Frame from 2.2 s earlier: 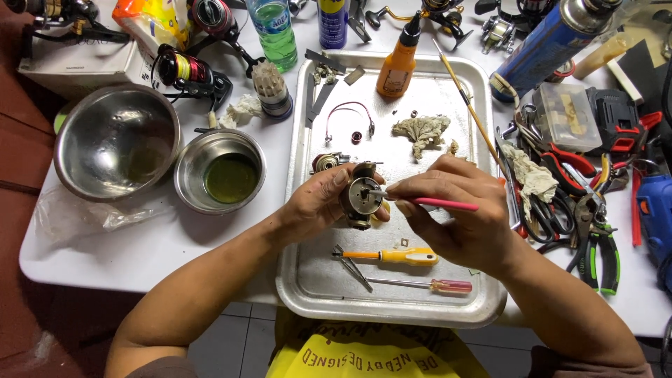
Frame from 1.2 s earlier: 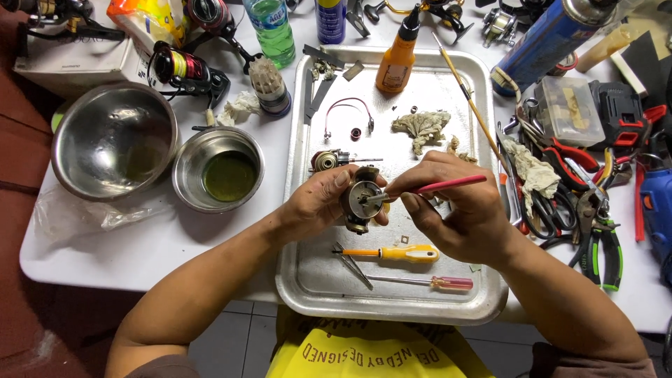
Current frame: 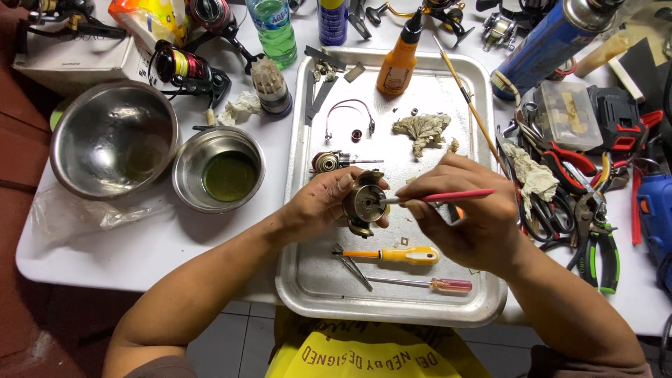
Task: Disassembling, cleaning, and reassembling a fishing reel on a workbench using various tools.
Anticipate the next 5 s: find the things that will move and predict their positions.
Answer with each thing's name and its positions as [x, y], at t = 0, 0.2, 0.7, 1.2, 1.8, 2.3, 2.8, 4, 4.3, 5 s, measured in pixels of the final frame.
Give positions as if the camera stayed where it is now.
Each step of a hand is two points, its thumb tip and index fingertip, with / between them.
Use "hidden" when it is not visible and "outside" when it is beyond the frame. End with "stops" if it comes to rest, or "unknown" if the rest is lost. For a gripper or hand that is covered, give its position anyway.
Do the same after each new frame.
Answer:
round metal reel rotor: [366, 203] [366, 201] [367, 202] [362, 197] [317, 139] [331, 151] [337, 157] [340, 168] [349, 203] [337, 204]
small red-handled brush: hidden hidden hidden hidden [395, 165] [397, 210] [397, 220] [399, 216] [404, 222] [404, 222]
left hand: [350, 182]/[385, 187] [349, 181]/[384, 187] [349, 183]/[385, 186] [345, 178]/[378, 180] [286, 126]/[328, 119] [302, 136]/[337, 124] [311, 140]/[346, 131] [331, 189]/[339, 137] [342, 222]/[364, 171] [330, 225]/[355, 169]
right hand: [409, 203]/[401, 198] [408, 198]/[400, 192] [400, 202]/[391, 195] [452, 183]/[435, 170] [434, 198]/[412, 173] [415, 229]/[409, 219] [411, 238]/[410, 223] [414, 226]/[416, 211] [413, 245]/[413, 243] [424, 248]/[408, 232]

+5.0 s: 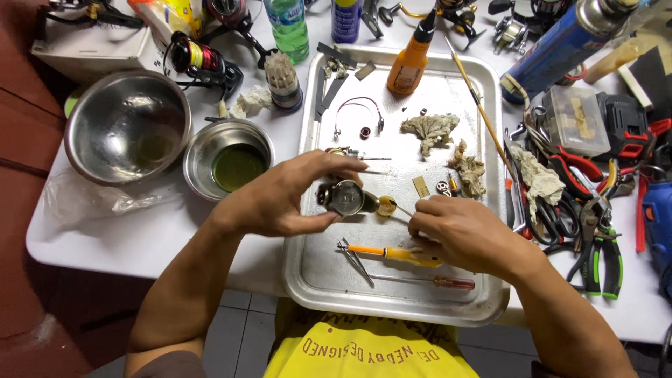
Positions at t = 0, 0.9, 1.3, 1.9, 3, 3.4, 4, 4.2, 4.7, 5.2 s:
round metal reel rotor: [346, 197] [334, 238] [331, 237] hidden hidden hidden hidden hidden hidden hidden
crumpled dirty tissue: [467, 170] [462, 162] [467, 161] [419, 180] [392, 197] [403, 201] [409, 195] [414, 193] [412, 192] [408, 208]
left hand: [339, 218]/[366, 163] [327, 259]/[354, 216] [333, 259]/[359, 215] [412, 197]/[411, 182] [393, 191]/[387, 201] [397, 201]/[406, 199] [399, 199]/[407, 197] [396, 194]/[410, 192] [395, 195]/[406, 191] [400, 200]/[407, 206]
right hand: [428, 247]/[413, 230] [464, 183]/[472, 173] [475, 165]/[478, 159] [423, 188]/[422, 180] [404, 226]/[406, 195] [411, 211]/[418, 196] [420, 203]/[421, 196] [423, 200]/[420, 197] [427, 200]/[425, 196] [424, 199]/[417, 197]

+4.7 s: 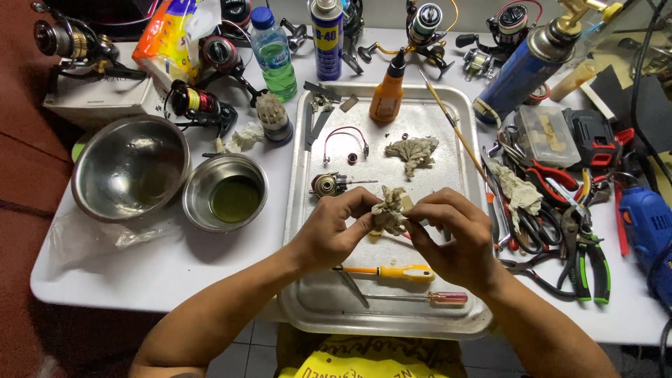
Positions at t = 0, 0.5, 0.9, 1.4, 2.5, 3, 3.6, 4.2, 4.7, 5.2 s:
crumpled dirty tissue: [391, 211] [389, 226] [395, 225] [395, 225] [388, 226] [392, 229] [402, 215] [393, 224] [394, 228] [395, 237]
left hand: [378, 215]/[388, 211] [384, 219]/[391, 225] [387, 223]/[391, 229] [390, 234]/[391, 206] [383, 215]/[386, 212] [382, 225]/[392, 226] [380, 216]/[385, 218] [386, 223]/[387, 223] [384, 226]/[388, 229] [386, 231]/[393, 227]
right hand: [407, 218]/[404, 213] [405, 217]/[398, 215] [410, 214]/[400, 212] [407, 214]/[401, 216] [400, 219]/[391, 208] [399, 230]/[393, 226] [418, 221]/[412, 216] [392, 232]/[384, 213] [393, 226]/[384, 218] [399, 231]/[389, 229]

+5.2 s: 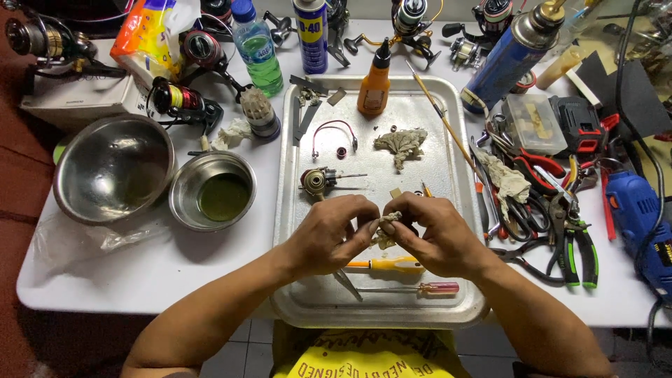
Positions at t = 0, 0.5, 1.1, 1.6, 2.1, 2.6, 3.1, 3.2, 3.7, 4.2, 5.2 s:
crumpled dirty tissue: [384, 230] [383, 230] [388, 230] [382, 216] [380, 213] [390, 203] [383, 213] stops
left hand: [375, 224]/[383, 220] [374, 221]/[380, 218] [377, 229]/[379, 226] [369, 211]/[371, 208] [372, 216]/[376, 211] [372, 207]/[377, 206] [377, 217]/[383, 217] [377, 219]/[383, 217] [378, 222]/[383, 218] [379, 224]/[382, 223] [372, 221]/[375, 218]
right hand: [388, 224]/[378, 222] [386, 224]/[378, 220] [390, 229]/[381, 223] [393, 222]/[382, 203] [386, 216]/[376, 200] [396, 207]/[390, 187] [384, 215]/[375, 202] [386, 219]/[377, 207] [388, 216]/[384, 205] [386, 214]/[381, 212] [392, 214]/[384, 214]

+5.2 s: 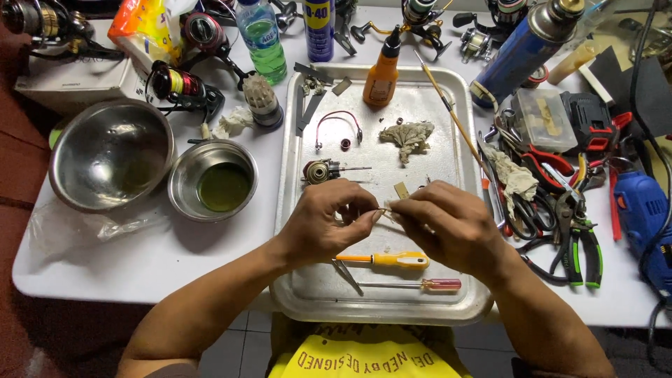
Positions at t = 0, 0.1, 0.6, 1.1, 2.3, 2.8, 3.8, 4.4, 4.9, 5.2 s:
crumpled dirty tissue: [388, 210] [386, 210] [390, 211] [387, 216] [392, 219] [387, 203] [379, 204] stops
left hand: [377, 216]/[380, 213] [379, 217]/[383, 215] [379, 218]/[383, 216] [376, 215]/[381, 212] [385, 218]/[381, 207] [387, 214]/[387, 197] [376, 208]/[385, 199] [379, 214]/[385, 203] [378, 210]/[380, 187] [385, 211]/[388, 195]
right hand: [399, 210]/[390, 209] [395, 211]/[387, 206] [396, 212]/[389, 213] [390, 220]/[388, 210] [395, 212]/[389, 206] [399, 203]/[399, 197] [401, 201]/[396, 201] [390, 211]/[384, 210] [402, 206]/[394, 201] [398, 205]/[397, 191]

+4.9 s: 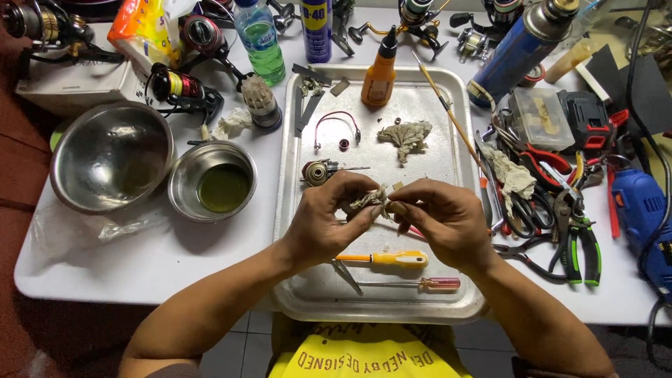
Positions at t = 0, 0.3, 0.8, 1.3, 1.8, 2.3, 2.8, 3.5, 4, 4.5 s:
crumpled dirty tissue: [369, 202] [374, 202] [370, 211] [375, 209] [378, 208] [379, 213] [377, 211] [378, 214] [378, 205] [366, 202]
left hand: [375, 209]/[376, 186] [382, 211]/[384, 194] [376, 212]/[378, 202] [383, 212]/[386, 198] [384, 211]/[390, 199] [384, 214]/[391, 202] [384, 210]/[391, 200] [384, 213]/[389, 201] [381, 206]/[386, 194] [381, 207]/[390, 188]
right hand: [399, 205]/[390, 200] [395, 205]/[393, 190] [392, 212]/[394, 191] [395, 205]/[388, 204] [399, 198]/[397, 205] [394, 202]/[398, 210] [396, 204]/[396, 212] [395, 200]/[398, 211] [399, 198]/[401, 207] [414, 192]/[406, 200]

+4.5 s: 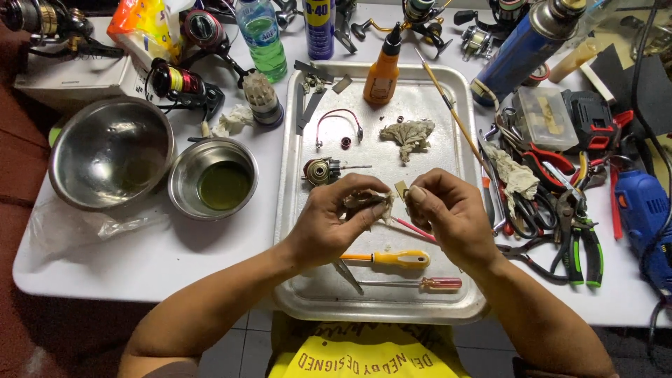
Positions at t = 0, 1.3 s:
left hand: [384, 207]/[394, 188] [382, 208]/[386, 205]
right hand: [418, 192]/[409, 199] [393, 202]/[382, 209]

